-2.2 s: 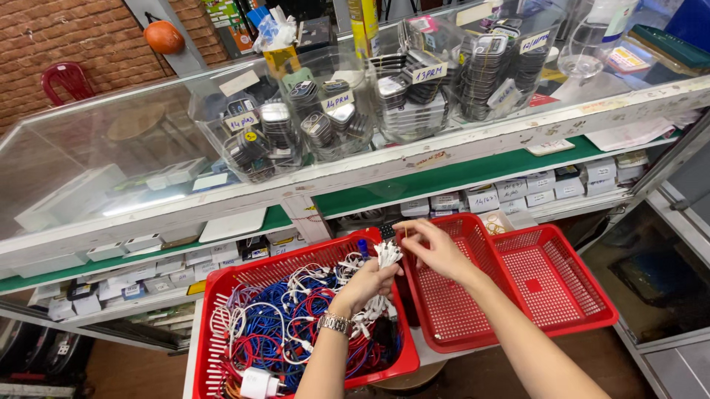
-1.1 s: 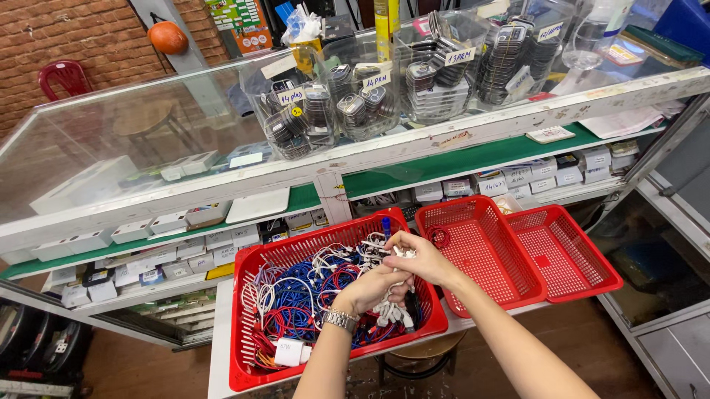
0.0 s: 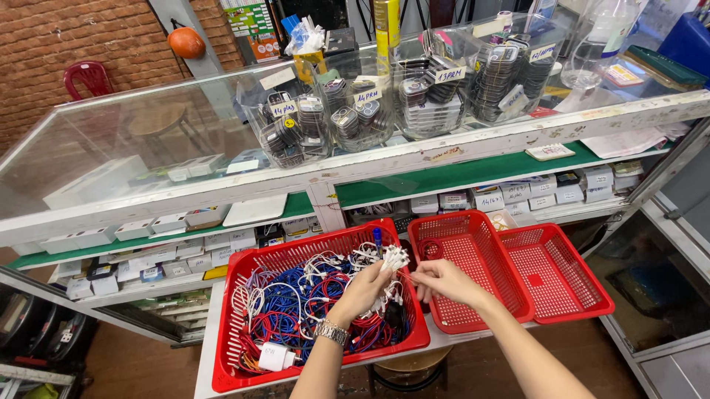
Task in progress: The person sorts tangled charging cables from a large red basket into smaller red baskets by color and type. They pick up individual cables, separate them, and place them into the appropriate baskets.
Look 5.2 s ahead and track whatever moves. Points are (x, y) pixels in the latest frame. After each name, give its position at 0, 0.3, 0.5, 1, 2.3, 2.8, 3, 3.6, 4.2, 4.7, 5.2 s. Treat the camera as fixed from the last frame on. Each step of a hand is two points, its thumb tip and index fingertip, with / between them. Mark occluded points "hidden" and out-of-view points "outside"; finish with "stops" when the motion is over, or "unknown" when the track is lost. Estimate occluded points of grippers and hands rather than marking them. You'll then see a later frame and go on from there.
bundle of short white cables: (386, 282) (385, 277) (389, 278) (401, 279) (426, 266) (464, 297) (478, 308) stops
thin rubber band: (408, 274) (405, 265) (420, 262) hidden hidden hidden hidden hidden hidden hidden hidden
left hand: (388, 271)/(393, 277) (381, 260)/(389, 269) (385, 260)/(394, 268) (408, 280)/(408, 291) (429, 259)/(423, 267) (441, 294)/(443, 299) (454, 314)/(452, 314) (440, 271)/(446, 266) (301, 280)/(301, 276) (308, 259)/(305, 271) (279, 261)/(288, 266)
right hand: (407, 275)/(408, 285) (421, 269)/(421, 278) (466, 249)/(449, 252) (399, 269)/(397, 252) (424, 279)/(418, 270) (481, 298)/(464, 295) (482, 296)/(471, 289) (449, 264)/(442, 259) (337, 282)/(332, 278) (322, 258)/(322, 251) (322, 277)/(329, 273)

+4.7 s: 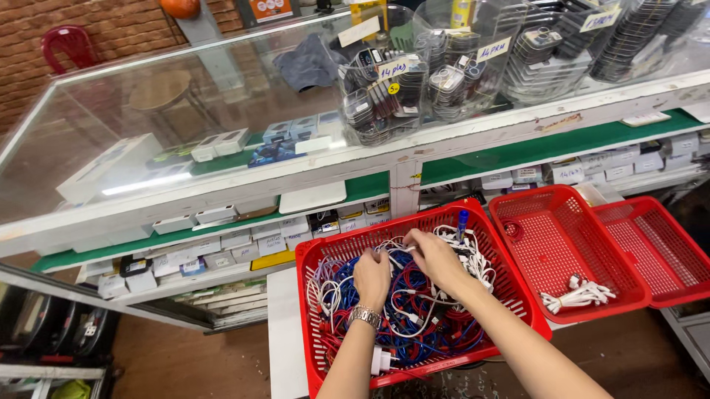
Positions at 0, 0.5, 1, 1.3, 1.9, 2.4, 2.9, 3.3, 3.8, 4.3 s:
bunch of short white cables: hidden (354, 251) (351, 264) (368, 280) (392, 255) (402, 253) (348, 269) (353, 279) (382, 273) (348, 280)
left hand: (383, 251)/(378, 264) (354, 256)/(364, 261) (353, 264)/(362, 258) (367, 272)/(373, 268) (393, 244)/(402, 245) (406, 251)/(420, 258) (350, 265)/(361, 264) (348, 265)/(361, 262) (377, 261)/(391, 262) (350, 275)/(362, 278)
right hand: (413, 252)/(410, 243) (396, 269)/(402, 264) (403, 261)/(399, 259) (390, 258)/(393, 254) (430, 282)/(422, 279) (407, 246)/(394, 235) (407, 254)/(406, 252) (402, 249)/(404, 247) (386, 265)/(384, 258) (395, 267)/(391, 265)

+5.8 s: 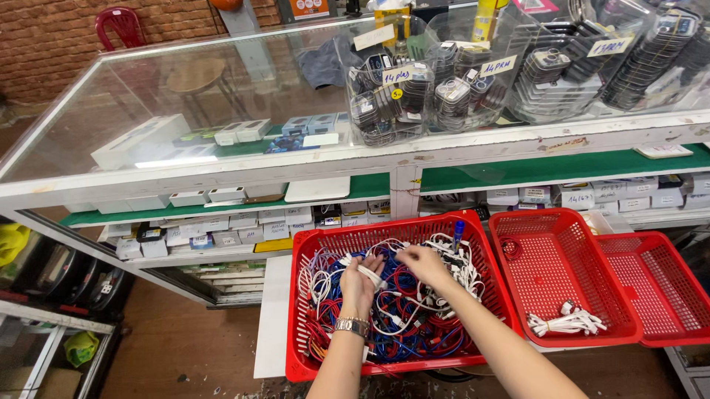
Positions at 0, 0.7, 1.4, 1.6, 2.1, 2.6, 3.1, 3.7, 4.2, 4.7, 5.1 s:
bunch of short white cables: (365, 272) (359, 269) (377, 251) (364, 257) (344, 263) (358, 243) (395, 259) (393, 261) (390, 262) (385, 259) (391, 262)
left hand: (353, 259)/(362, 258) (355, 251)/(365, 248) (370, 236)/(381, 235) (365, 242)/(375, 244) (346, 253)/(356, 256) (364, 224)/(378, 228) (412, 257)/(408, 271) (411, 258)/(415, 264) (409, 250)/(410, 250) (402, 243)/(407, 253) (401, 250)/(415, 257)
right hand: (399, 257)/(398, 257) (402, 249)/(405, 247) (404, 290)/(404, 279) (413, 247)/(411, 247) (389, 260)/(395, 253) (397, 241)/(396, 249) (409, 253)/(410, 250) (413, 251)/(413, 248) (427, 240)/(422, 236) (424, 237)/(422, 234) (406, 266)/(407, 265)

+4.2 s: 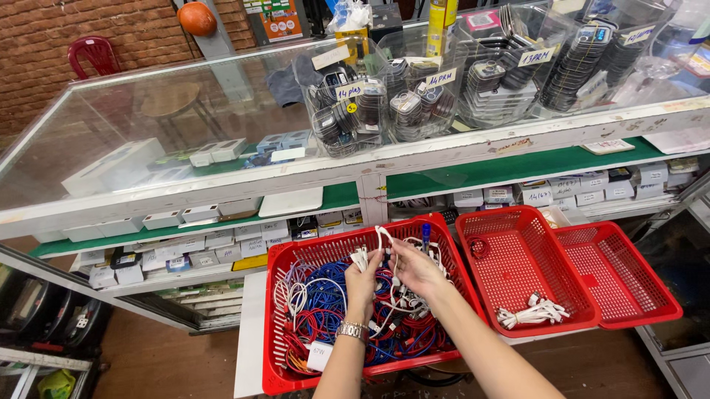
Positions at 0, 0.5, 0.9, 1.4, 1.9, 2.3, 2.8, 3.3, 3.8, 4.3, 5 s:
bunch of short white cables: (363, 267) (359, 264) (365, 267) (359, 269) (375, 267) (387, 259) (367, 261) (349, 272) (378, 252) (385, 255) (374, 266)
left hand: (380, 254)/(382, 254) (373, 248)/(380, 257) (374, 255)/(388, 261) (355, 248)/(366, 254) (375, 246)/(385, 250) (390, 237)/(406, 240) (354, 236)/(364, 243) (342, 249)/(352, 259) (397, 239)/(401, 242) (406, 242)/(408, 246) (380, 247)/(391, 247)
right hand: (397, 243)/(393, 240) (394, 241)/(392, 238) (379, 270)/(380, 269) (435, 273)/(432, 268) (420, 245)/(424, 233) (389, 247)/(393, 238) (416, 264)/(415, 264) (411, 265)/(412, 262) (418, 250)/(413, 246) (418, 249)/(416, 235) (426, 227)/(417, 219)

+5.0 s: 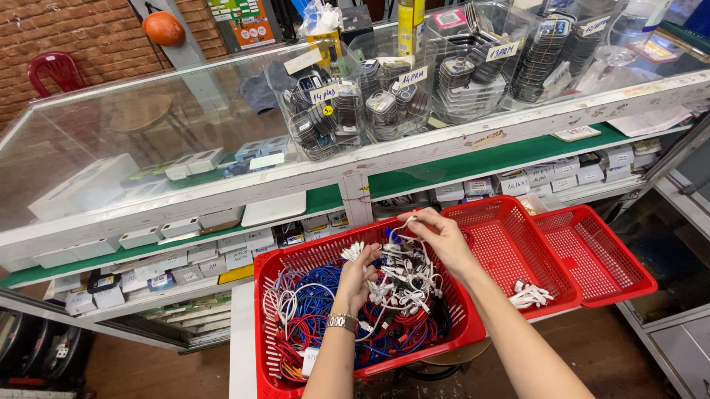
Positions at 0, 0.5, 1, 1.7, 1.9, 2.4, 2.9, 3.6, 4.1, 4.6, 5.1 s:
bunch of short white cables: (363, 267) (365, 272) (343, 282) (366, 279) (366, 279) (356, 266) (334, 269) (361, 273) (371, 275) (357, 276) (337, 280)
left hand: (367, 248)/(378, 247) (366, 249)/(375, 258) (344, 263)/(354, 267) (375, 258)/(381, 270) (362, 259)/(377, 259) (361, 251)/(377, 252) (333, 251)/(341, 245) (368, 253)/(377, 261) (351, 252)/(374, 260) (343, 255)/(353, 260) (333, 261)/(343, 267)
right hand: (410, 224)/(400, 217) (375, 243)/(367, 238) (384, 256)/(385, 257) (387, 244)/(391, 241) (390, 268)/(401, 261) (370, 259)/(371, 237) (408, 282)/(419, 277) (398, 227)/(398, 226) (390, 255)/(392, 251) (385, 280)/(385, 285) (389, 257)/(388, 247)

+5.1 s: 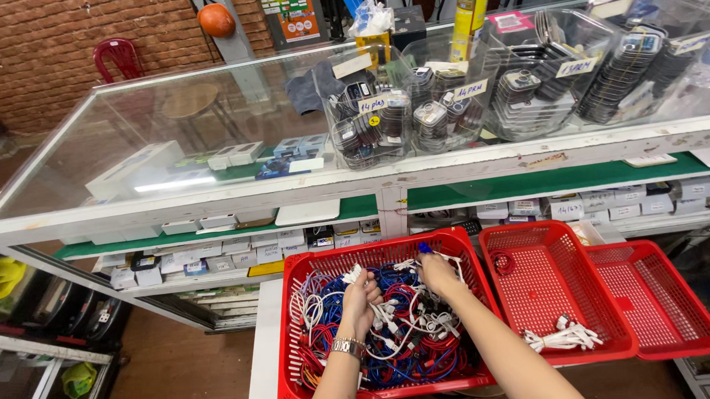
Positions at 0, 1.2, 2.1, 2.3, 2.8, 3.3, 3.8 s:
bunch of short white cables: (364, 290) (397, 285) (385, 296) (376, 302) (389, 284) (374, 281) (363, 288)
left hand: (363, 270)/(372, 278) (414, 271)/(422, 276) (391, 276)/(402, 282) (377, 280)/(388, 284) (393, 258)/(399, 267) (365, 261)/(377, 264) (360, 264)/(373, 270)
right hand: (420, 271)/(419, 261) (440, 275)/(442, 280) (422, 281)/(422, 279) (425, 291)/(428, 288) (404, 272)/(407, 280) (434, 278)/(434, 278) (416, 291)/(420, 286)

